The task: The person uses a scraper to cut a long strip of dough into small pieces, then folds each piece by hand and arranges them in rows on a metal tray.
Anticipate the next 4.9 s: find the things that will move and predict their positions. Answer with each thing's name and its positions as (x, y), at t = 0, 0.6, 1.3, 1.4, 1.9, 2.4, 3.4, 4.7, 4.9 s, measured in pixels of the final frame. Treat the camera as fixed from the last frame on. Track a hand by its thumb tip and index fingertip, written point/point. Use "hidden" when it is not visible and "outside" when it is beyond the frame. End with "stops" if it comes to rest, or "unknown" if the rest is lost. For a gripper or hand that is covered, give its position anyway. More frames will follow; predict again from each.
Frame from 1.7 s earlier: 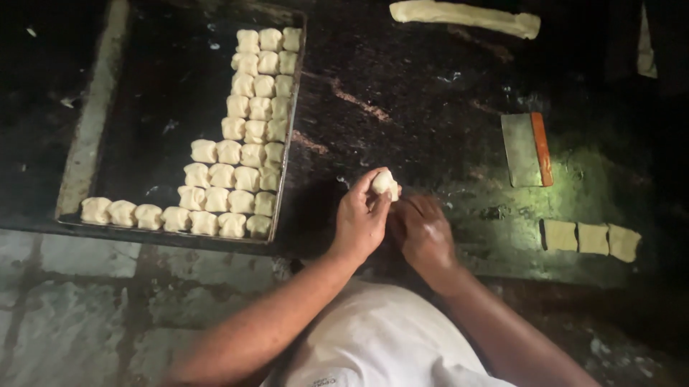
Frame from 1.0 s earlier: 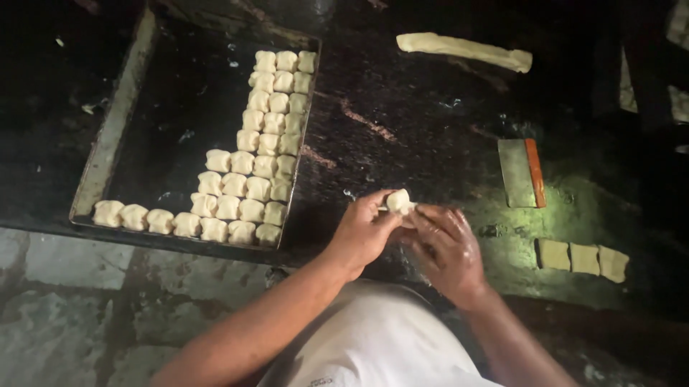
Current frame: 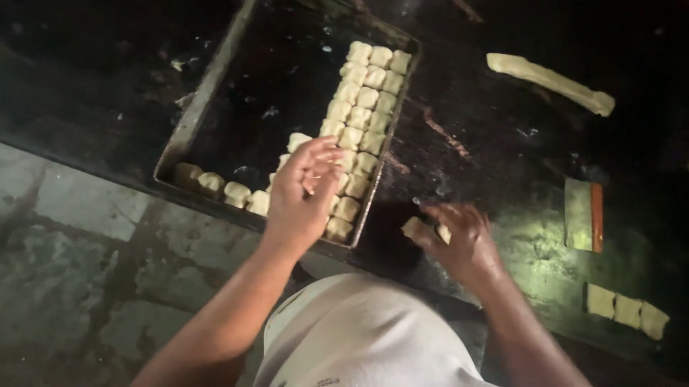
small dough piece: (416, 229) (323, 122) (316, 129) (315, 127) (303, 115) stops
small dough piece: (601, 301) (601, 301) (601, 301) (601, 301) (603, 305) (442, 225) (478, 245) (474, 232) (464, 226)
left hand: (340, 172)/(337, 141) (297, 137)/(290, 112) (313, 124)/(317, 120) (310, 121)/(315, 119) (406, 166)/(412, 145) (435, 230)/(430, 232) (484, 264)/(481, 249) (470, 239)/(476, 229) (467, 235)/(469, 221)
right hand: (423, 233)/(430, 207) (345, 147)/(339, 121) (486, 250)/(484, 240) (512, 261)/(509, 251) (611, 314)/(614, 301) (454, 253)/(458, 236) (484, 242)/(486, 226) (457, 267)/(479, 251) (463, 256)/(468, 251)

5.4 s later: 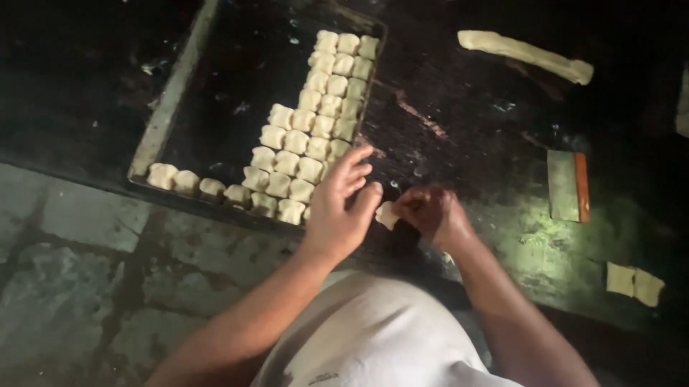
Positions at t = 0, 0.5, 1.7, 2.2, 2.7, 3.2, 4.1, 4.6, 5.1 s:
small dough piece: (388, 214) (398, 202) (274, 104) (271, 100) (267, 95) stops
small dough piece: (620, 278) (620, 278) (620, 278) (617, 279) (437, 223) (380, 191) (419, 210) (437, 225) (408, 224)
thin dough scrap: hidden (434, 233) (434, 233) (434, 233) (430, 250) (426, 267) hidden hidden hidden
left hand: (376, 188)/(368, 148) (265, 176)/(262, 154) (271, 103)/(278, 94) (325, 105)/(329, 86) (424, 224)/(425, 221) (379, 202)/(376, 179) (419, 208)/(420, 198) (418, 231)/(401, 234) (399, 234)/(377, 232)
right hand: (420, 209)/(418, 203) (405, 204)/(404, 189) (469, 236)/(468, 225) (620, 292)/(634, 261) (447, 232)/(443, 225) (429, 264)/(423, 257) (428, 226)/(431, 220) (473, 224)/(477, 221) (435, 217)/(434, 200)

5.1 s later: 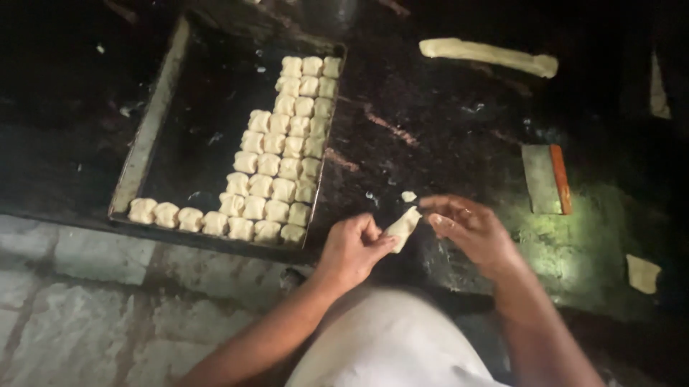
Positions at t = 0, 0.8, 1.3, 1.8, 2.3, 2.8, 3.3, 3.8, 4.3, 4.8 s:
small dough piece: (403, 228) (404, 227) (390, 222) (319, 153) (246, 97) (255, 105) (249, 97) stops
small dough piece: (643, 274) (643, 274) (643, 274) (643, 274) (643, 274) (643, 274) (643, 274) (593, 274) (409, 223) (409, 217)
left hand: (394, 239)/(373, 239) (397, 231)/(397, 221) (342, 197)/(336, 163) (228, 195)/(218, 170) (242, 115)/(239, 100) (256, 97)/(255, 92) (245, 73)/(238, 79) (431, 214)/(436, 199) (402, 228)/(410, 227) (391, 223)/(396, 220)
right hand: (428, 219)/(426, 202) (421, 225)/(421, 216) (413, 214)/(407, 206) (333, 153)/(332, 136) (324, 136)/(317, 122) (453, 234)/(450, 226) (571, 260)/(568, 242) (605, 269)/(618, 263) (416, 222)/(419, 205) (411, 220)/(408, 208)

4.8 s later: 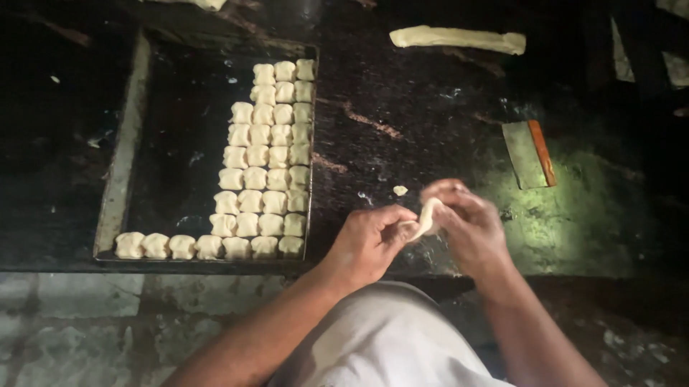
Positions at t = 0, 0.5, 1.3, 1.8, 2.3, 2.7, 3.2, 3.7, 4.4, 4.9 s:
long dough strip: (458, 38) (458, 38) (458, 38) (458, 38) (458, 38) (458, 38) (458, 38) (458, 38) (485, 45) (472, 12)
small dough piece: (426, 218) (430, 219) (386, 206) (394, 219) (380, 214) (298, 134) (256, 92) stops
left hand: (409, 226)/(413, 222) (432, 235)/(436, 217) (392, 202)/(392, 193) (393, 220)/(392, 211) (294, 214)/(288, 186) (210, 242)/(206, 223) (174, 262)/(168, 246) (169, 268)/(163, 252) (221, 266)/(221, 250) (380, 164)/(322, 101)
right hand: (426, 220)/(421, 209) (429, 233)/(447, 215) (418, 242)/(418, 200) (407, 210)/(398, 199) (396, 210)/(394, 191) (307, 131)/(302, 113) (266, 73)/(263, 66) (262, 96)/(247, 66) (544, 44)/(547, 62) outside

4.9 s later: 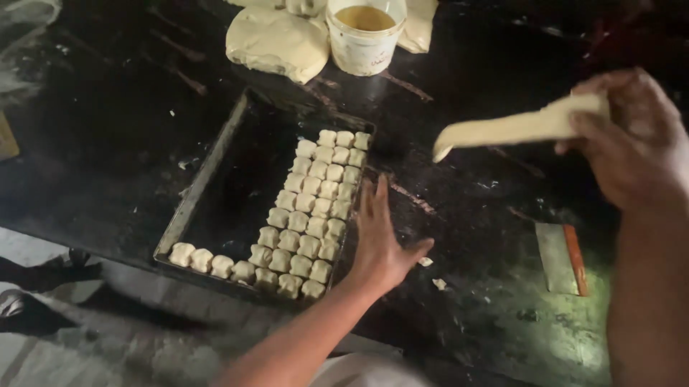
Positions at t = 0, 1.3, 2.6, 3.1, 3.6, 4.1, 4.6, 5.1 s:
dough scraper with orange handle: (561, 259) (561, 259) (561, 259) (561, 259) (581, 243) (540, 317) (584, 334) (647, 335)
long dough strip: (519, 128) (586, 343) (593, 345) (579, 337) (564, 331) (499, 319) (581, 334) (581, 334)
left hand: (423, 238)/(383, 177) (532, 336)/(543, 317) (497, 318)/(507, 315) (478, 306)/(485, 296) (457, 316)/(458, 296) (453, 311)/(456, 292) (453, 309)/(454, 291) (458, 307)/(454, 292)
right hand: (579, 120)/(588, 99) outside/(627, 358) (543, 381)/(544, 334) (510, 372)/(505, 320) (560, 265)/(606, 244) (547, 303)/(561, 286) (584, 335)/(605, 315) (664, 346)/(680, 353)

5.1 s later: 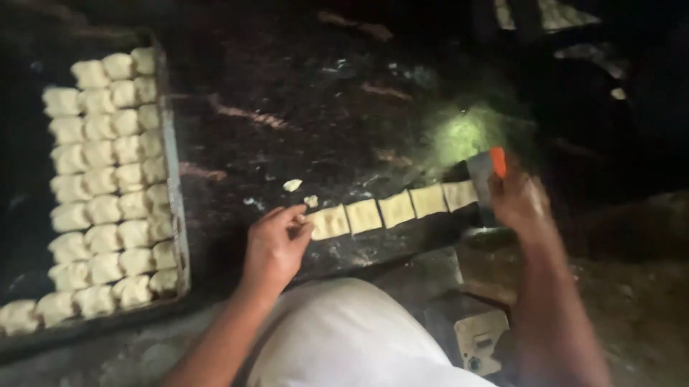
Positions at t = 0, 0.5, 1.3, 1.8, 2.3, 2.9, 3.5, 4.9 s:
dough scraper with orange handle: (486, 181) (569, 178) (452, 139) stops
small dough piece: (327, 223) (333, 225) (285, 235) (304, 234) (303, 224) (316, 227) (343, 223) (311, 220)
left hand: (313, 228)/(306, 213) (325, 233)/(314, 217) (283, 243)/(278, 227) (293, 242)/(301, 229) (294, 226)/(309, 218) (311, 221)/(311, 216) (333, 239)/(313, 238) (308, 232)/(306, 215)
right hand: (502, 182)/(514, 183) (569, 169)/(583, 164) (526, 195)/(525, 191) (338, 211)/(334, 202) (305, 254)/(309, 229) (332, 220)/(328, 205) (358, 217)/(350, 208) (319, 216)/(304, 205)

